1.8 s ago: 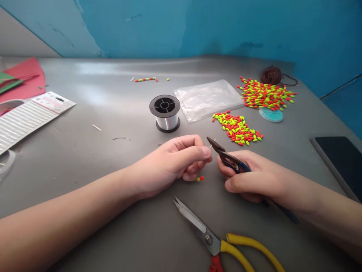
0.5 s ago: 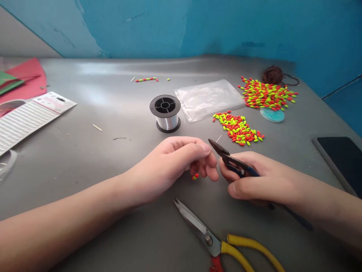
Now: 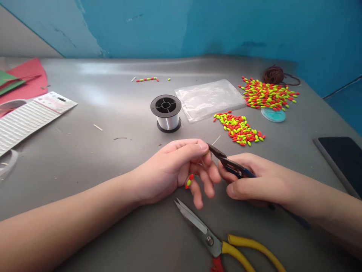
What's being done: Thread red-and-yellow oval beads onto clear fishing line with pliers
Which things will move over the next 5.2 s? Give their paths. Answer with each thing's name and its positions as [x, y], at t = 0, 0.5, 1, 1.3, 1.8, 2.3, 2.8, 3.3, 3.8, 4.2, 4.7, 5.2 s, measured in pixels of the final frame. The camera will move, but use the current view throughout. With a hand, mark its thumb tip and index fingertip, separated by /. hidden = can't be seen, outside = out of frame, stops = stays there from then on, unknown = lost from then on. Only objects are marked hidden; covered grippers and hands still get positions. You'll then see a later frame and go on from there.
dark pliers with blue handles: [233, 166] [231, 166] [233, 163] [235, 156] [237, 153] [236, 153] [236, 160] [239, 178] [241, 181] [239, 180] stops
clear fishing line strung with beads: [189, 181] [192, 181] [193, 175] [194, 167] [196, 163] [197, 165] [200, 165] [192, 184] [194, 191] stops
left hand: [210, 143]/[212, 166] [209, 145]/[211, 162] [210, 145]/[207, 161] [209, 142]/[205, 161] [208, 145]/[204, 159] [208, 148]/[211, 165] [208, 135]/[209, 151] [206, 147]/[207, 150] [209, 114]/[210, 116] [214, 114]/[212, 118] stops
right hand: [224, 194]/[238, 182] [223, 194]/[233, 184] [224, 191]/[219, 186] [224, 184]/[226, 176] [223, 175]/[236, 170] [223, 178]/[239, 172] [226, 185]/[241, 176] [243, 202]/[252, 189] [250, 209]/[254, 193] [248, 207]/[254, 191] stops

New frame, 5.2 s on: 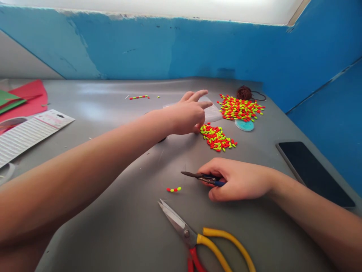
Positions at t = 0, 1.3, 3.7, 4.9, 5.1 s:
red oval bead: [199, 131] [182, 151] [183, 161] stops
left hand: [196, 128]/[195, 131] [183, 152]/[178, 160] [184, 162]/[182, 167] stops
right hand: [214, 201]/[218, 187] [212, 198]/[216, 186] [213, 199]/[211, 191] [213, 198]/[214, 188] [214, 197]/[215, 187]

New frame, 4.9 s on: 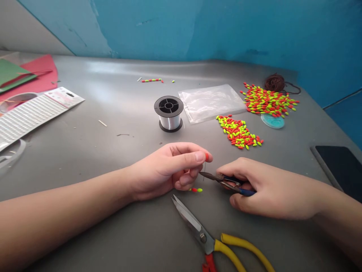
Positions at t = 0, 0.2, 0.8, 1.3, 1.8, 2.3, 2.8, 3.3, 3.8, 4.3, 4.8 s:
dark pliers with blue handles: [227, 182] [227, 182] [227, 182] [227, 182] [228, 182] [229, 182] [229, 181] [233, 165] [229, 167] [232, 167] [230, 161]
clear fishing line strung with beads: [196, 190] [196, 191] [196, 191] [197, 191] [198, 190] [198, 191] [199, 189] [192, 179] [192, 185] [195, 178] [195, 179]
red oval bead: [207, 156] [208, 157] [208, 158] [208, 159] [209, 162] [209, 163] [207, 164] [208, 161] [209, 157] [210, 155] [213, 151]
left hand: [209, 154]/[210, 162] [210, 157]/[210, 165] [210, 158]/[209, 166] [209, 159]/[208, 167] [212, 160]/[208, 169] [212, 163]/[208, 170] [214, 165]/[205, 171] [204, 149]/[199, 160] [208, 157]/[200, 169] [204, 146]/[206, 151] [209, 152]/[210, 158]
right hand: [237, 202]/[240, 190] [237, 201]/[242, 190] [237, 203]/[243, 190] [234, 203]/[243, 190] [232, 206]/[240, 194] [227, 203]/[236, 192] [225, 203]/[237, 193] [219, 180]/[229, 183] [219, 191]/[233, 189] [218, 183]/[236, 190] [216, 170]/[229, 194]

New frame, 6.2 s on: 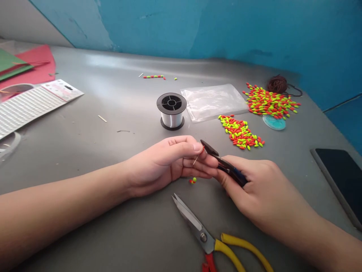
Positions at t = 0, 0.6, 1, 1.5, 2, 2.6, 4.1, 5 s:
dark pliers with blue handles: [224, 165] [228, 158] [228, 158] [231, 153] [231, 152] [234, 147] [237, 140] [239, 138]
clear fishing line strung with beads: [193, 180] [193, 175] [187, 176] [190, 164] [188, 163] [198, 157] [202, 160] [203, 157]
red oval bead: [201, 150] hidden hidden hidden hidden [207, 145] [209, 148] [211, 145]
left hand: [204, 145]/[200, 159] [202, 150]/[193, 158] [202, 150]/[191, 157] [201, 151]/[190, 161] [201, 149]/[188, 157] [199, 142]/[209, 147] [200, 174]/[212, 149] [203, 159]/[211, 148]
right hand: [216, 170]/[218, 182] [215, 167]/[219, 181] [215, 164]/[224, 181] [215, 161]/[226, 178] [215, 162]/[226, 177] [211, 159]/[227, 171] [227, 148]/[241, 162] [227, 147]/[240, 159]

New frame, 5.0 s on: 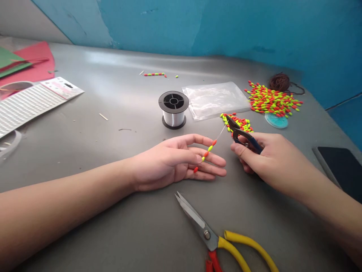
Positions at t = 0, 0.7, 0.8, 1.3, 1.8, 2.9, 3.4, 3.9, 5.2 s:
clear fishing line strung with beads: [206, 155] [205, 153] [205, 153] [205, 156] [203, 156] [202, 161] [202, 162] [202, 161] [203, 167]
left hand: [207, 157]/[214, 145] [206, 157]/[213, 148] [207, 158]/[213, 148] [207, 156]/[215, 151] [209, 152]/[218, 165] [210, 146]/[216, 160] [210, 149]/[214, 163] stops

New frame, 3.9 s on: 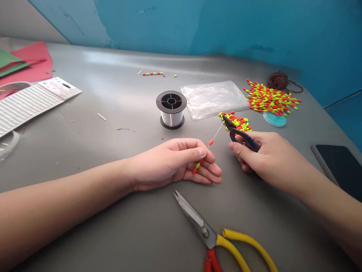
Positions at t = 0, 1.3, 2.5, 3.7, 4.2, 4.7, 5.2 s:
dark pliers with blue handles: [239, 135] [237, 139] [247, 135] [250, 131] [242, 160] [242, 168] [242, 167]
clear fishing line strung with beads: [201, 160] [201, 165] [206, 147] [207, 143] [198, 178] [201, 187] [203, 187]
red oval bead: [212, 142] hidden [212, 143] [214, 139] [202, 178] [203, 187] [205, 187]
yellow oval bead: hidden hidden hidden hidden [219, 160] [216, 168] [215, 168]
left hand: [209, 150]/[213, 162] [209, 150]/[213, 163] [193, 150]/[204, 147] [195, 151]/[203, 151] [203, 154]/[208, 152] [211, 167]/[217, 168] [211, 168]/[216, 168]
right hand: [229, 145]/[243, 157] [227, 146]/[241, 159] [246, 140]/[245, 140] [244, 136]/[243, 137] [230, 165]/[223, 165] [223, 171]/[222, 175] [222, 171]/[223, 176]

